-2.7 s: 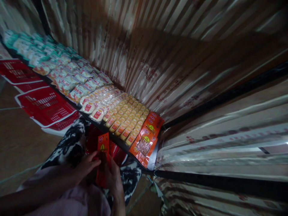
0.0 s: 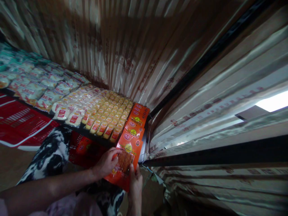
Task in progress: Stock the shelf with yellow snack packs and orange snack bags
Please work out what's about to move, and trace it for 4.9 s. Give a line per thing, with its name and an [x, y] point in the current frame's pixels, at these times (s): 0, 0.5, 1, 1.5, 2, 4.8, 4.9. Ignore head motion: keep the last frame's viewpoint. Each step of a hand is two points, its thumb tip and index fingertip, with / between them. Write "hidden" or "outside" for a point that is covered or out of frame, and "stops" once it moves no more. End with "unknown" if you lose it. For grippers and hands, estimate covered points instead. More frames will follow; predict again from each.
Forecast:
orange snack bag: [125, 160] [128, 153] [133, 144] [133, 140] [138, 128] [140, 118] [140, 117]
left hand: [117, 157]/[123, 154] [121, 152]/[125, 145] [126, 147]/[130, 138] [127, 144]/[131, 136] [134, 129]/[137, 126] unknown

